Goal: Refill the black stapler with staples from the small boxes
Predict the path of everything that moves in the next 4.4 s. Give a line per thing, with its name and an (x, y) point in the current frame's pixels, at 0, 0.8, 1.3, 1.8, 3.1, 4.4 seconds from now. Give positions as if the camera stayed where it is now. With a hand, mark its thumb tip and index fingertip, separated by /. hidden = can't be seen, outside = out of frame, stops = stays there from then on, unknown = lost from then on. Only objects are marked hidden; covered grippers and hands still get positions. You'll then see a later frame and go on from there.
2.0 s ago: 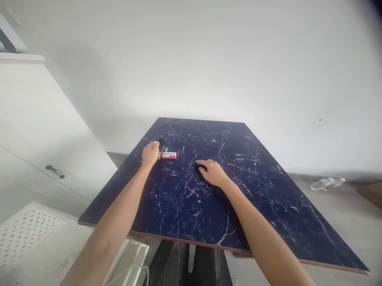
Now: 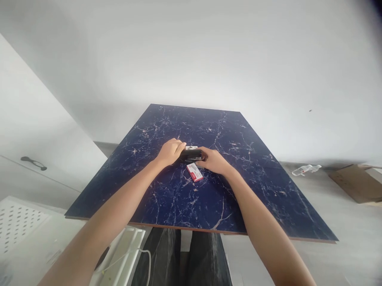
left hand: (185, 143)/(185, 152) (185, 144)/(183, 154) (192, 152)/(192, 152) (197, 155)/(203, 152) (196, 155)/(195, 142) (196, 156)/(196, 149)
right hand: (200, 162)/(196, 152) (203, 168)/(202, 164) (211, 162)/(212, 160) (202, 157)/(204, 154) (205, 157)/(206, 156) (207, 159)/(204, 158)

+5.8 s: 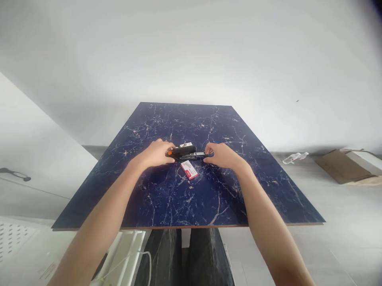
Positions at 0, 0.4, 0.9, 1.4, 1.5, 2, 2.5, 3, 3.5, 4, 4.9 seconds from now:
black stapler with orange button: (183, 152) (183, 152) (195, 150) (196, 146) stops
red and white staple box: (189, 169) (189, 169) (189, 169) (188, 166) (192, 163) (193, 164) (190, 166) (193, 161) stops
red and white staple box: hidden hidden (173, 149) (173, 149) (173, 149) (173, 149) (173, 149) (173, 149) (175, 148) (178, 160) (191, 158)
left hand: (179, 160)/(178, 151) (175, 159)/(180, 147) (196, 168)/(190, 161) (184, 172)/(187, 160) (183, 166)/(188, 158) (185, 170)/(186, 169) (192, 177)/(192, 162) (195, 168)/(194, 154) (182, 150)/(183, 142) (174, 168)/(183, 153) (194, 167)/(193, 146)
right hand: (205, 160)/(206, 154) (194, 162)/(197, 134) (203, 148)/(204, 134) (196, 151)/(198, 136) (197, 153)/(198, 136) (197, 150)/(198, 144) (202, 148)/(201, 150) (199, 150)/(200, 150) (195, 151)/(199, 149) stops

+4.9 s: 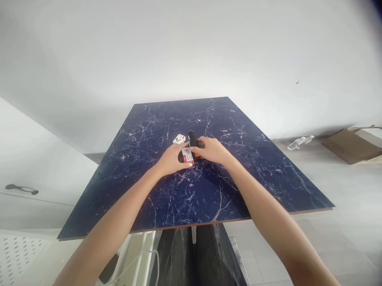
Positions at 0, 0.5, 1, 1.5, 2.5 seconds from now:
black stapler with orange button: (193, 144) (193, 144) (193, 144) (194, 145) (204, 140)
red and white staple box: (187, 159) (187, 159) (187, 159) (188, 163) (198, 154)
red and white staple box: (187, 156) (187, 155) (187, 155) (188, 158) (198, 151)
small white printed box: (179, 140) (179, 140) (183, 143) (185, 145) (195, 142)
left hand: (191, 164)/(189, 142) (183, 145)/(182, 134) (184, 149)/(187, 144) (185, 150)/(183, 137) (201, 162)/(196, 133)
right hand: (191, 147)/(195, 146) (191, 147)/(194, 146) (191, 147)/(194, 145) (192, 148)/(195, 146) (205, 148)/(207, 146)

